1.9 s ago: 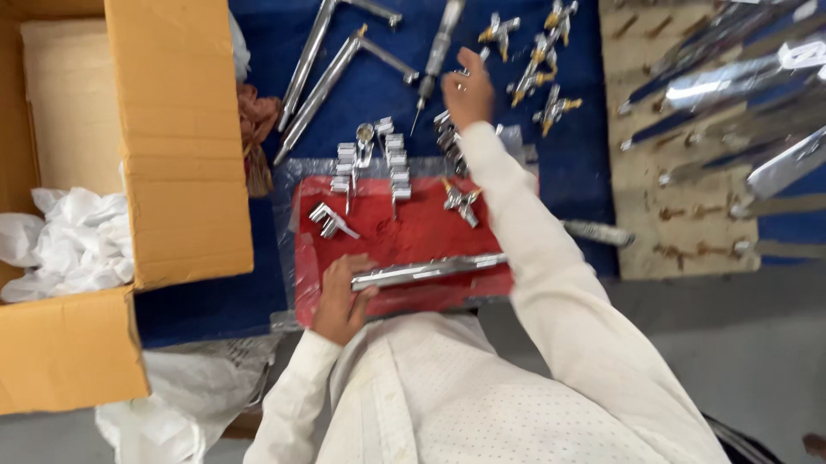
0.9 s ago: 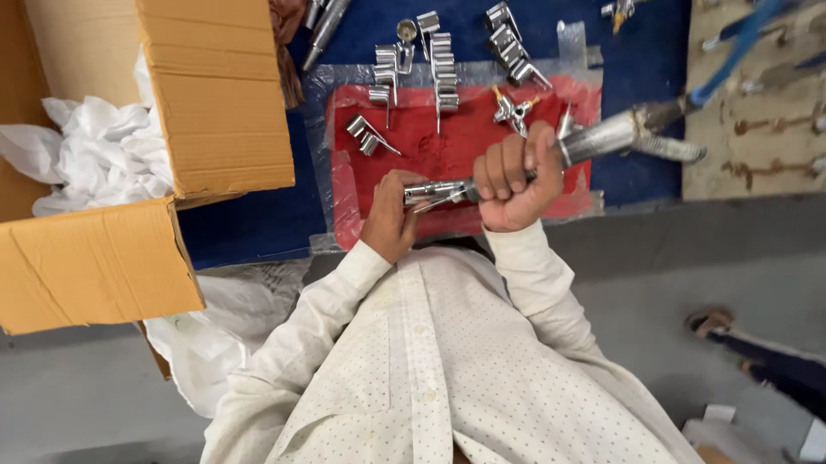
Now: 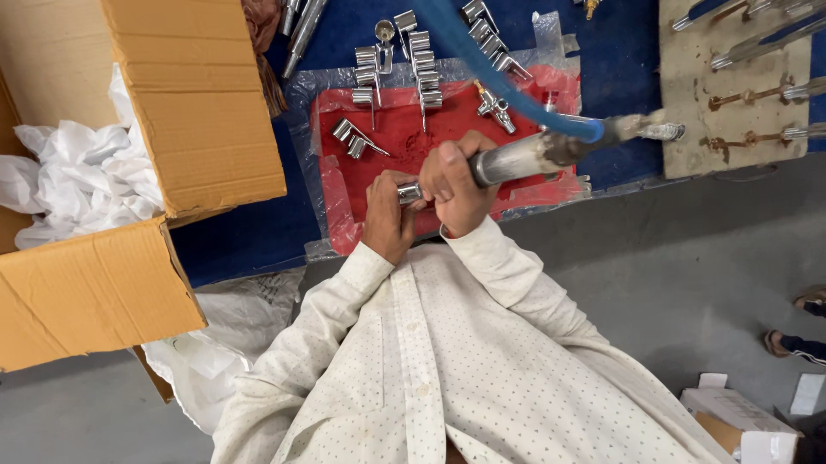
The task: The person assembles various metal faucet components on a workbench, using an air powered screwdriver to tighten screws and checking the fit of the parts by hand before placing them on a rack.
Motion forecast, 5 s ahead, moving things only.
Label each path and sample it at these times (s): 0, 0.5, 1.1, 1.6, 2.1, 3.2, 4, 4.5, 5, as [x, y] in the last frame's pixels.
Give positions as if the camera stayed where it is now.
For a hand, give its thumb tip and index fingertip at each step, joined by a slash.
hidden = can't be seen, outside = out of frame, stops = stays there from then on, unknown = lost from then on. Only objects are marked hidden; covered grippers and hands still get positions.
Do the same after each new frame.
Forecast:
tall chrome faucet with lever: [413, 192] [430, 189] [466, 200] [458, 208] [435, 219] [529, 95] outside outside outside
air powered screwdriver: [523, 159] [539, 140] outside outside stops
left hand: [420, 201]/[413, 180] [425, 201]/[414, 180] [402, 227]/[411, 194] [391, 233]/[404, 200] [407, 281]/[418, 269] [525, 271]/[573, 214] [749, 432]/[797, 375] [643, 277]/[645, 256] [672, 261]/[669, 240]
right hand: [448, 149]/[462, 168] [466, 134]/[476, 156] outside [451, 26]/[456, 14] [457, 220]/[437, 205] [598, 250]/[632, 228] outside outside outside

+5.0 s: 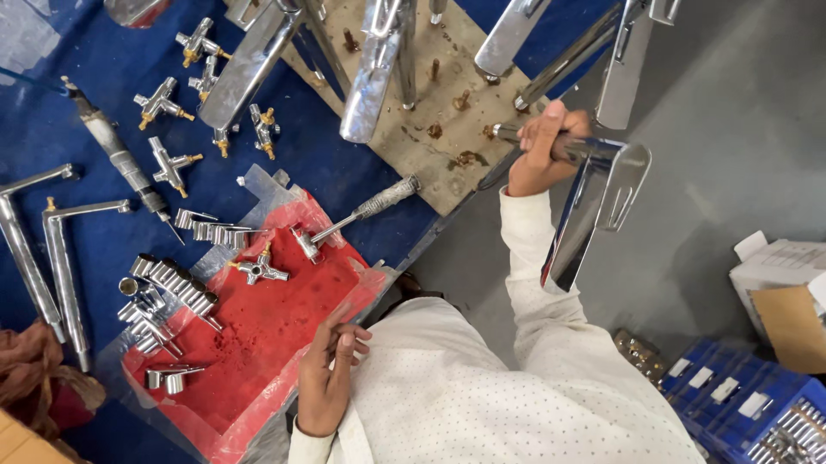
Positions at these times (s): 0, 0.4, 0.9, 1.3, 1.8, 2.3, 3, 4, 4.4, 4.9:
tall chrome faucet with lever: [587, 155] [604, 145] [561, 100] [469, 166] stops
L-shaped chrome faucet body: [66, 284] [66, 284] [66, 284] [66, 284] [66, 284] [70, 281] [129, 463] [246, 398] [254, 401] [258, 399]
chrome lever handle: [203, 308] [203, 308] [203, 308] [203, 308] [203, 308] [203, 308] [203, 308] [270, 391] [234, 407] [237, 400]
left hand: [348, 335]/[349, 307] [376, 325]/[376, 293] [353, 341]/[344, 308] [333, 359]/[325, 333] [241, 450]/[228, 423] outside/[123, 452] outside outside/[162, 442] outside/[176, 435] outside/[186, 430]
right hand: [558, 105]/[549, 133] [557, 75]/[547, 100] [515, 56]/[533, 39] [438, 191]/[447, 177] [97, 271]/[75, 268] [38, 238]/[8, 219] [199, 360]/[216, 347] [217, 415]/[220, 418] [171, 456]/[180, 447] [170, 461]/[177, 445]

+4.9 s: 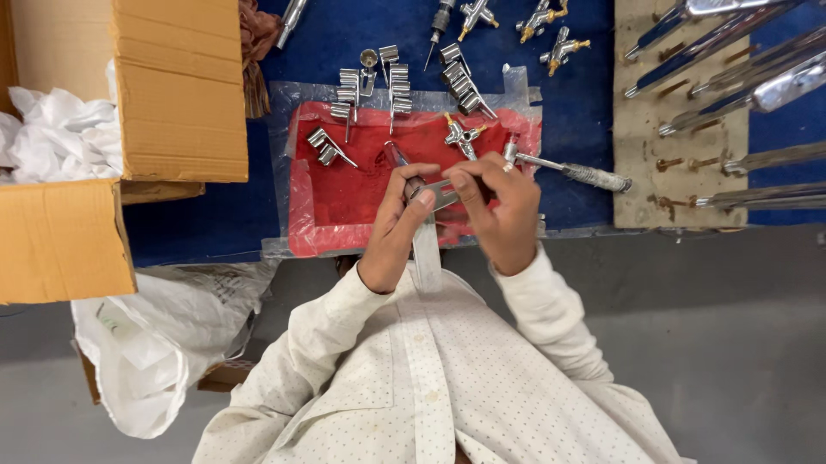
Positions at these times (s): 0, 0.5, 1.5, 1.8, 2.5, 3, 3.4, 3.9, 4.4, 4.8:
L-shaped chrome faucet body: [419, 213] [414, 211] [361, 217] [366, 224] [330, 132] [314, 137] [380, 184] [413, 256] [420, 261] [418, 262]
chrome lever handle: [441, 195] [430, 215] [358, 272] [383, 300] [375, 199] [345, 232] [373, 290] [428, 208] [422, 228] [427, 228]
small metal mallet: [565, 169] [565, 169] [551, 174] [538, 178] [457, 234] [502, 213] [534, 218] stops
left hand: [431, 197]/[436, 173] [418, 196]/[424, 163] [308, 226]/[375, 213] [369, 256]/[377, 246] [361, 176]/[350, 153] [351, 207]/[339, 180] [366, 239]/[394, 225] [426, 230]/[450, 213] [410, 226]/[443, 230] [387, 212]/[438, 209]
right hand: [456, 176]/[456, 173] [500, 185]/[472, 177] [546, 173]/[548, 152] [544, 189]/[546, 181] [464, 255]/[469, 272] [497, 226]/[503, 227] [447, 198]/[456, 165] [420, 203]/[406, 171] [448, 288]/[403, 192] [429, 193]/[414, 161]

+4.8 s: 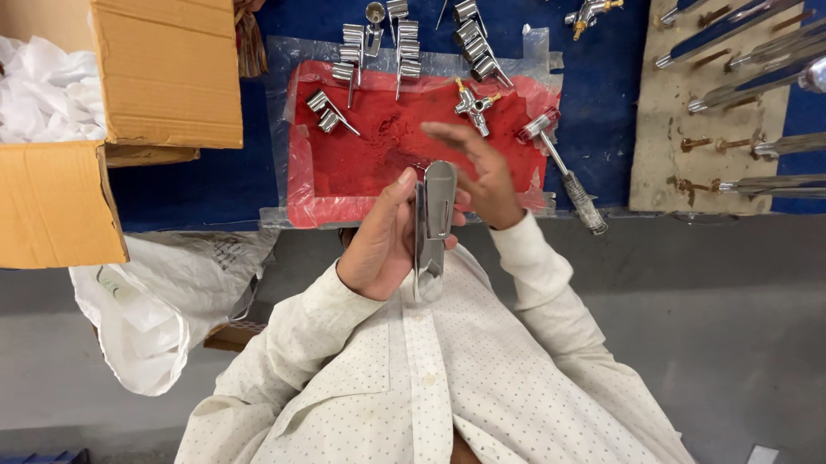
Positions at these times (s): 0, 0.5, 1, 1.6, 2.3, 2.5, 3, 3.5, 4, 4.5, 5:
air powered screwdriver: outside outside outside outside outside outside outside outside outside [549, 88] [575, 178]
L-shaped chrome faucet body: [427, 232] [415, 225] [422, 194] [417, 190] [422, 198] [434, 194] [443, 194] [439, 192] [443, 193] [445, 191] [429, 185]
chrome lever handle: [440, 196] [382, 250] [357, 193] [357, 187] [349, 203] [369, 199] [382, 197] [379, 191] [381, 196] [383, 192] [383, 182]
left hand: [399, 172]/[455, 176] [402, 272]/[402, 259] [360, 204]/[373, 175] [370, 200]/[374, 171] [364, 197]/[372, 176] [378, 208]/[382, 181] [390, 209]/[393, 178] [392, 204]/[395, 173] [391, 209]/[394, 177] [397, 206]/[398, 174] [399, 195]/[401, 166]
right hand: [446, 159]/[432, 123] [422, 202]/[433, 201] [419, 181]/[436, 192] [416, 171]/[434, 185] [450, 193]/[459, 189] [449, 186]/[461, 187] [451, 181]/[463, 188] [458, 205]/[459, 177] outside [508, 80]/[505, 97] [508, 168]/[498, 192]

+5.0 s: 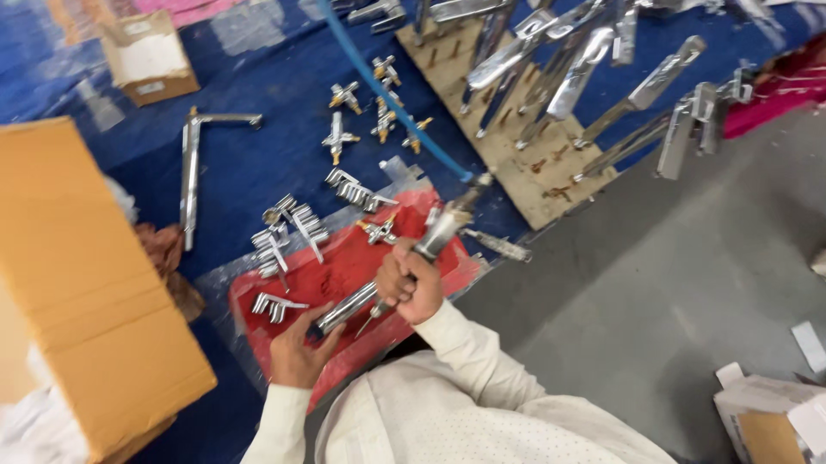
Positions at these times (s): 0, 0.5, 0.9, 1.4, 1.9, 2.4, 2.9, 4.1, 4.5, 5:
air powered screwdriver: [432, 242] [417, 221] [406, 237] [403, 269] [397, 269] [409, 252] [405, 247] [258, 113] stops
L-shaped chrome faucet body: [359, 300] [333, 306] [326, 319] [334, 331] [331, 334] [325, 320] [321, 318] [351, 318] [340, 327] [301, 288]
chrome lever handle: [321, 326] [309, 331] hidden hidden hidden hidden hidden [299, 359] [292, 350] [392, 334]
left hand: [341, 326]/[327, 304] [331, 328]/[311, 305] [332, 334]/[312, 310] [343, 340]/[326, 316] [343, 341]/[327, 317] [334, 332]/[315, 309] [329, 330]/[308, 308] [319, 356]/[301, 339] [314, 364]/[304, 347] [373, 375]/[362, 327]
right hand: [402, 251]/[409, 270] [343, 249]/[358, 262] [337, 269]/[347, 281] [342, 291]/[360, 300] [339, 289]/[359, 299] [333, 281]/[348, 287] [322, 274]/[342, 282] [263, 163]/[262, 153] [327, 361]/[315, 329] [401, 292]/[375, 277]

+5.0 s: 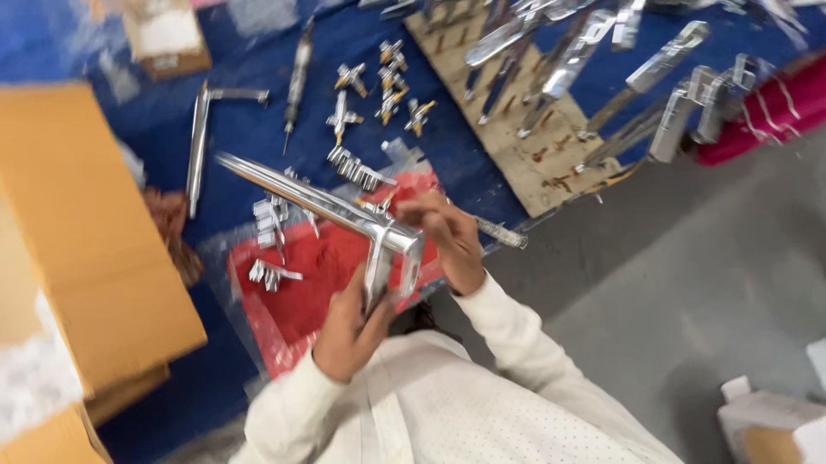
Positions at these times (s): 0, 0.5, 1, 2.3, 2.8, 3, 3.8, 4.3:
L-shaped chrome faucet body: [333, 209] [283, 167] [292, 165] [589, 167] [634, 103] [635, 99] [596, 129] [594, 128]
chrome lever handle: [412, 262] [429, 228] [426, 234] [567, 182] [653, 76] [653, 73] [634, 82] [634, 81]
left hand: [392, 296]/[385, 252] [380, 281]/[374, 216] [378, 283]/[378, 223] [582, 201]/[573, 199] [671, 115]/[656, 100] [675, 106]/[661, 92] [794, 306]/[779, 298] [799, 326]/[807, 309]
right hand: [426, 217]/[401, 206] [423, 227]/[430, 203] [415, 255]/[409, 232] [597, 148]/[607, 147] [614, 118]/[621, 101] [609, 113]/[610, 102] [590, 116]/[609, 102] [591, 114]/[608, 102]

